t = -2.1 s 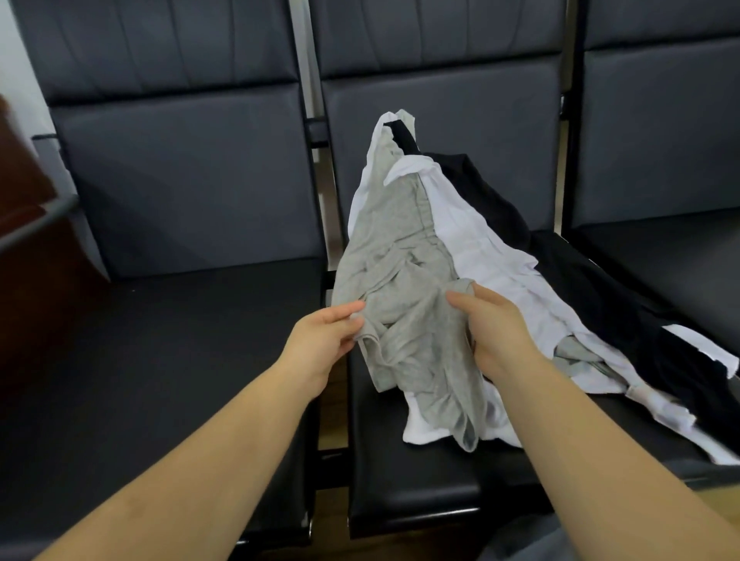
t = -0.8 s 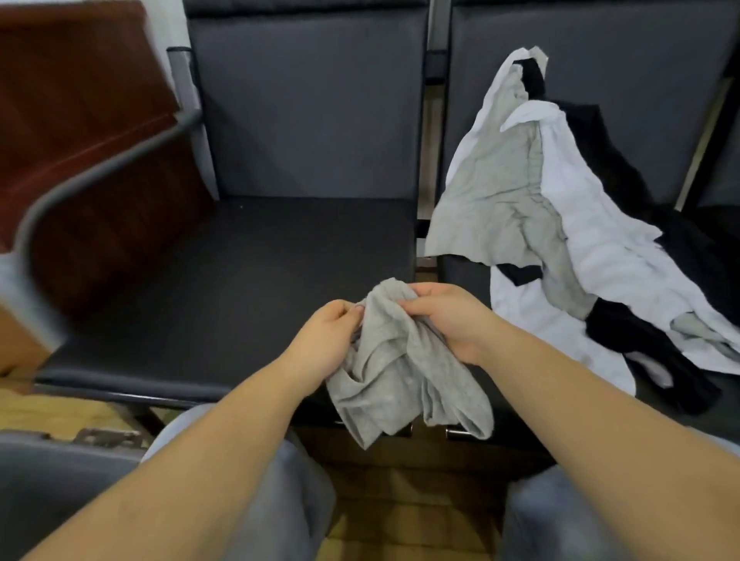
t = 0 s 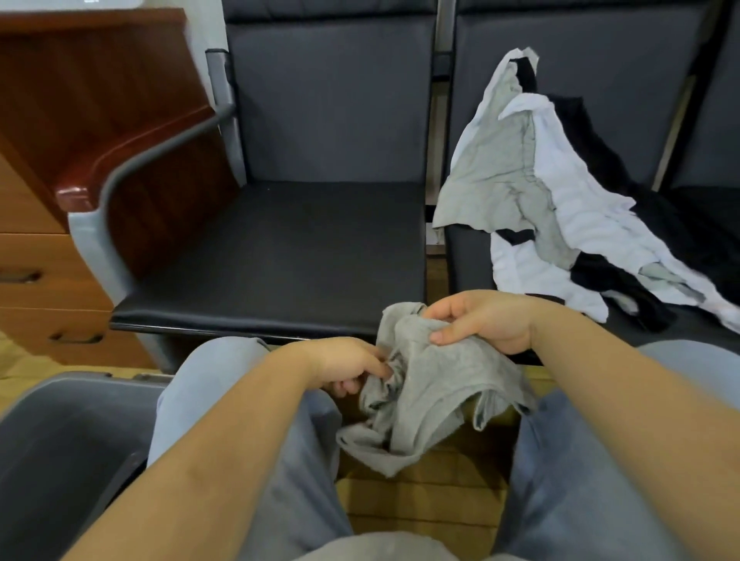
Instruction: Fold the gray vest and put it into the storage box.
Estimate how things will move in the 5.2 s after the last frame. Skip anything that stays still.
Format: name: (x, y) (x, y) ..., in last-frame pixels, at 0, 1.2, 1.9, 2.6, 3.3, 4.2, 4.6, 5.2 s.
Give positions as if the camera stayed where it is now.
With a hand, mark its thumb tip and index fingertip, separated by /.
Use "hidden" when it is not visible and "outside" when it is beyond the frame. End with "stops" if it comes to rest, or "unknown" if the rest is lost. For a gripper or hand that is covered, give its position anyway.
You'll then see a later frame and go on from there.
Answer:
gray vest: (430, 382) (368, 329) (399, 351) (414, 344) (417, 346) (425, 342) (416, 347) (413, 351)
left hand: (388, 375)/(400, 377) (344, 259)/(350, 281) (412, 299)/(415, 305) (411, 287)/(413, 296) (371, 301)/(364, 307) (386, 317)/(367, 329) (327, 298)/(336, 303) (340, 273)/(344, 258)
right hand: (431, 345)/(409, 343) (436, 301)/(440, 299) (437, 274)/(431, 267) (456, 239)/(438, 249) (504, 218)/(484, 215) (513, 208)/(494, 200) (530, 205)/(513, 200) (529, 207)/(512, 201)

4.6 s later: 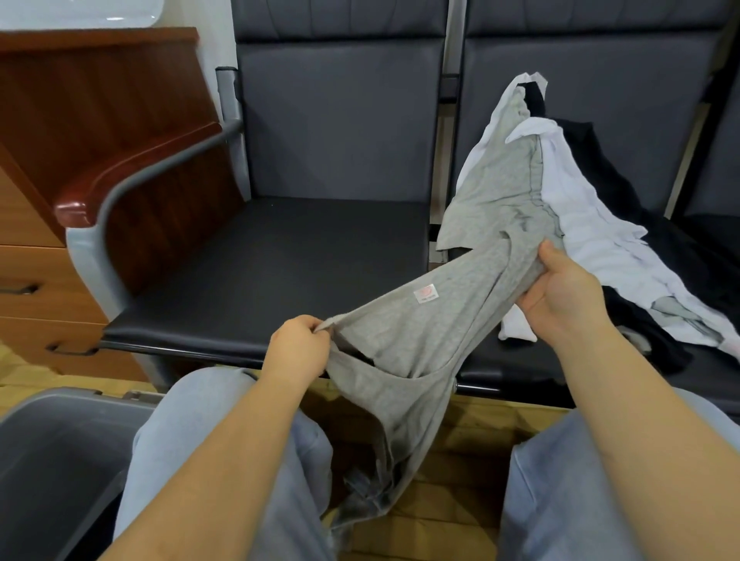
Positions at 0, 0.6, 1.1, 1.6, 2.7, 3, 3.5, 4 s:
gray vest: (414, 382) (410, 387) (388, 389) (365, 348) (350, 319) (355, 312) (351, 310) (361, 328)
left hand: (323, 325)/(332, 330) (336, 302)/(341, 285) (255, 240)/(258, 206) (221, 221)/(245, 194) (337, 251)/(326, 225) (321, 228)/(305, 202) (330, 243)/(313, 247) (317, 298)/(295, 273)
right hand: (537, 237)/(519, 230) (536, 239)/(518, 231) (510, 240)/(480, 237) (456, 176)/(463, 196) (372, 240)/(363, 213) (374, 223)/(372, 205) (371, 239)/(382, 246) (391, 283)/(393, 271)

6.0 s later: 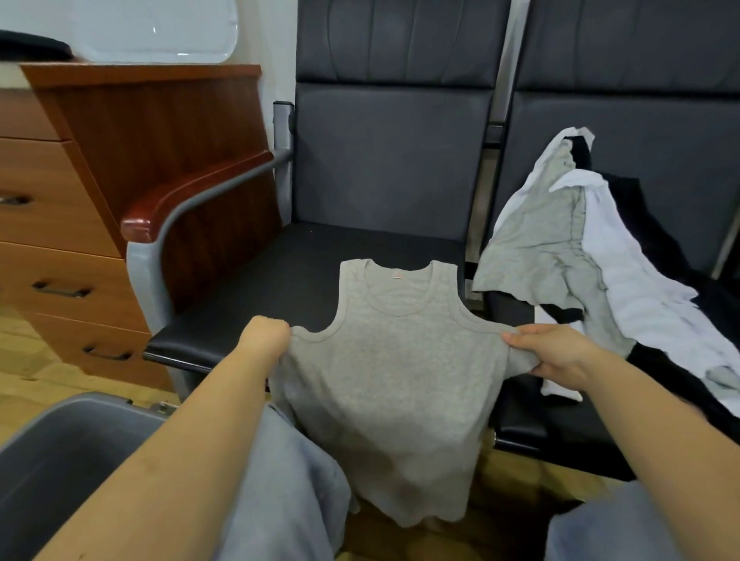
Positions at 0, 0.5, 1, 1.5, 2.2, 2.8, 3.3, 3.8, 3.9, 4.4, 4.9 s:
gray vest: (393, 387) (406, 379) (440, 382) (447, 393) (426, 395) (398, 407) (401, 416) (415, 445) (418, 445) (467, 382) (437, 328)
left hand: (285, 332)/(282, 330) (322, 314)/(317, 328) (451, 343)/(445, 344) (464, 316)/(460, 337) (375, 323)/(376, 335) (328, 312)/(333, 323) (312, 307)/(297, 325) (324, 319)/(327, 342) (318, 302)/(325, 319) (236, 168)/(245, 169) (210, 142)/(235, 132)
right hand: (501, 337)/(497, 340) (485, 325)/(482, 341) (457, 327)/(454, 334) (502, 298)/(492, 320) (515, 288)/(509, 306) (441, 393)/(420, 357) (528, 359)/(540, 376) (561, 404)/(567, 410) (577, 380)/(587, 392) outside outside/(727, 107)

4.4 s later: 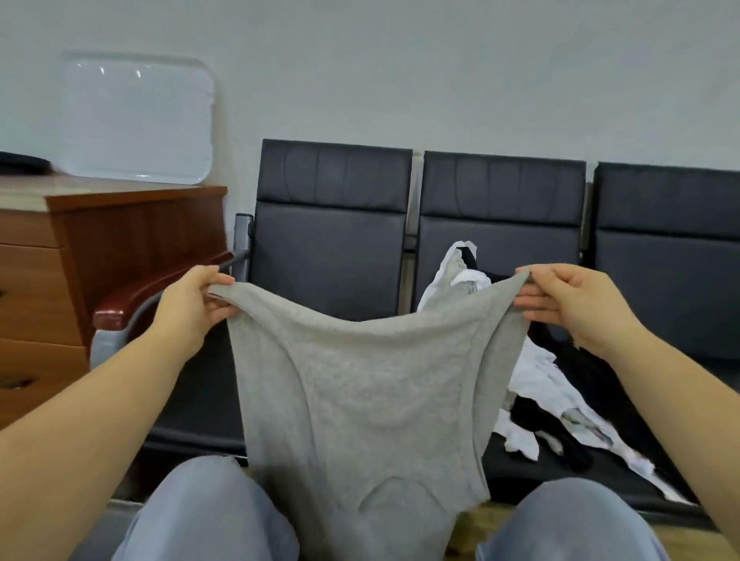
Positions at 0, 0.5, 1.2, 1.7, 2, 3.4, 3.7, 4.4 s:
gray vest: (376, 411) (358, 377) (306, 358) (290, 341) (288, 344) (287, 373) (282, 375) (286, 384)
left hand: (224, 275)/(231, 276) (204, 257)/(221, 250) (183, 264)/(191, 255) (188, 265)/(191, 255) (185, 287)/(195, 277) (180, 396)/(181, 401) (171, 403)/(186, 415) (168, 369)/(169, 376)
right hand: (532, 267)/(514, 273) (505, 263)/(495, 249) (414, 261)/(409, 256) (391, 261)/(385, 264) (390, 283)/(386, 288) (174, 423)/(182, 394) (175, 411)/(176, 405) (199, 372)/(210, 393)

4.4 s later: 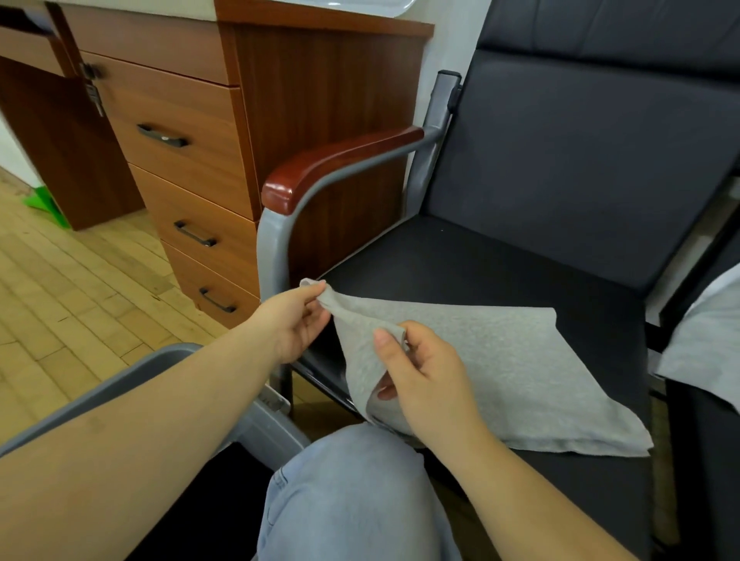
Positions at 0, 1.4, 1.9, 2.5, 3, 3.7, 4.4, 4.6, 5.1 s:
gray vest: (486, 370) (549, 389) (526, 378) (542, 392) (543, 386) (248, 366) (65, 488) (103, 506) (172, 527)
left hand: (329, 285)/(329, 290) (566, 325)/(565, 317) (480, 354)/(448, 357) (489, 381)/(489, 325) (462, 381)/(461, 314) (187, 386)/(189, 297) (3, 543)/outside (63, 560)/(34, 487) outside/(116, 523)
right hand: (371, 328)/(379, 360) (628, 383)/(635, 374) (563, 377)/(585, 378) (589, 399)/(578, 358) (621, 390)/(607, 338) (338, 332)/(329, 279) (165, 421)/(138, 384) (181, 440)/(147, 413) (225, 468)/(196, 442)

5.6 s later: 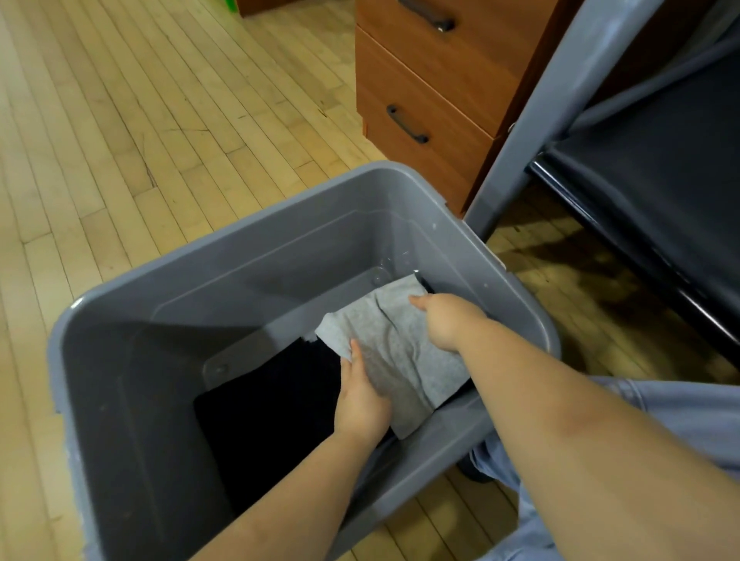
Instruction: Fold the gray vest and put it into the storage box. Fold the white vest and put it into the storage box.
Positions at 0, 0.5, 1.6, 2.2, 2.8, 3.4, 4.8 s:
gray vest: (395, 349) (390, 352) (512, 446) hidden hidden hidden hidden
left hand: (379, 388)/(347, 332) (370, 404)/(343, 350) (645, 296)/(639, 262) outside unknown
right hand: (443, 320)/(409, 288) (453, 331)/(421, 299) (705, 326)/(686, 289) outside unknown

